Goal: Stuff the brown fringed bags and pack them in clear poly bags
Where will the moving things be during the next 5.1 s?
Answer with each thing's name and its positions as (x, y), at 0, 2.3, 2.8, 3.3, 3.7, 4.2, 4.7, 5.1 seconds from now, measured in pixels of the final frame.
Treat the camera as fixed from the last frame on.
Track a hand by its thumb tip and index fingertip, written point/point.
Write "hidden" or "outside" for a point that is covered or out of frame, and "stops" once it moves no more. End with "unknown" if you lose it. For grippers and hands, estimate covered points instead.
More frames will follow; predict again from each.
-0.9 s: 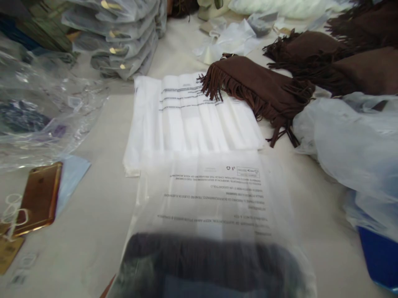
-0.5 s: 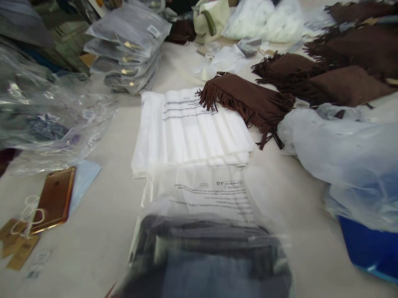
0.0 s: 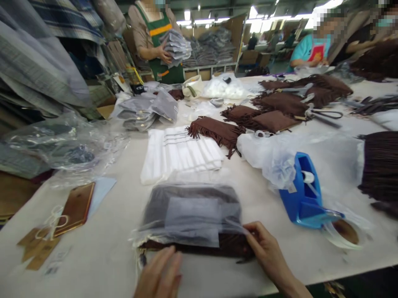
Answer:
brown fringed bag in translucent wrap: (193, 219) (195, 221) (186, 216) (183, 219) (183, 228) (187, 233) (187, 229) (181, 235)
left hand: (173, 274)/(182, 258) (125, 244)/(127, 230) (138, 264)/(140, 248) (144, 250)/(143, 238) (135, 265)/(141, 252) (141, 272)/(143, 254) outside (122, 287)/(131, 262)

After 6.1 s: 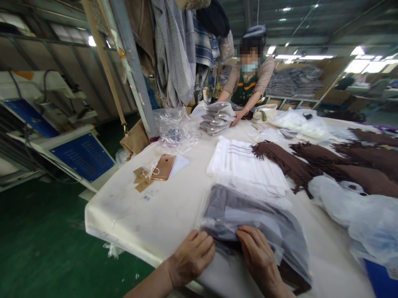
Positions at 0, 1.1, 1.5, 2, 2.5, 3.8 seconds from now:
brown fringed bag in translucent wrap: (256, 232) (258, 226) (259, 224) (255, 221) (244, 221) (247, 220)
left hand: (212, 252)/(216, 245) (211, 240)/(213, 240) (224, 227)/(224, 220) (234, 234)/(231, 234) (226, 262)/(231, 264) (238, 256)/(250, 250)
right hand: (245, 239)/(235, 234) (242, 236)/(229, 220) (244, 231)/(231, 217) (243, 238)/(228, 222) (239, 240)/(223, 225) (254, 226)/(248, 231)

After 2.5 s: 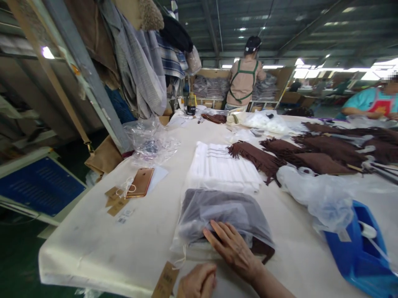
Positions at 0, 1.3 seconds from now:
left hand: (210, 270)/(216, 270) (221, 260)/(232, 250)
right hand: (219, 243)/(204, 232) (232, 225)/(228, 231)

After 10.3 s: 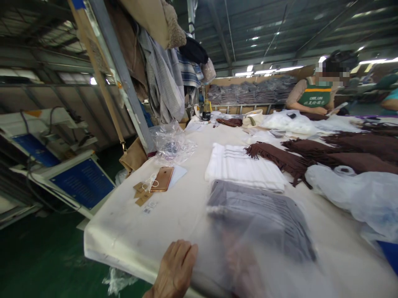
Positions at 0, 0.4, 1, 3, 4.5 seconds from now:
brown fringed bag in translucent wrap: hidden (258, 215) (257, 216) (255, 217) (255, 227)
clear printed poly bag: (249, 247) (251, 245) (253, 244) (252, 239) (254, 236)
left hand: (184, 255)/(198, 250) (181, 258)/(195, 249) (184, 258)/(198, 250) (207, 221)/(210, 225) (204, 203)/(200, 209)

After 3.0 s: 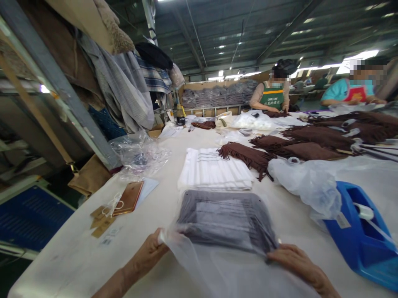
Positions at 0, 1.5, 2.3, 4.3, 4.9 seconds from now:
brown fringed bag in translucent wrap: (225, 220) (224, 231) (229, 234) (222, 232) (222, 232)
clear printed poly bag: (224, 244) (224, 241) (227, 238) (222, 235) (222, 235)
piece of clear tape: hidden hidden hidden outside (294, 266)
left hand: (172, 238)/(180, 240) (170, 217)/(168, 224) (199, 222)/(205, 205) (214, 228)/(219, 213) unknown

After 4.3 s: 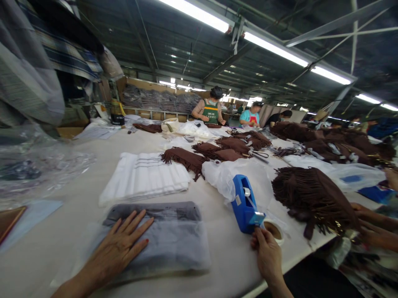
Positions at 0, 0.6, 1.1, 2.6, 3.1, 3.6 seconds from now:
piece of clear tape: (259, 226) (202, 244) (183, 224) (187, 215) (187, 215) hidden
right hand: (257, 225)/(254, 230) (201, 245)/(210, 256) (184, 226)/(190, 223) unknown

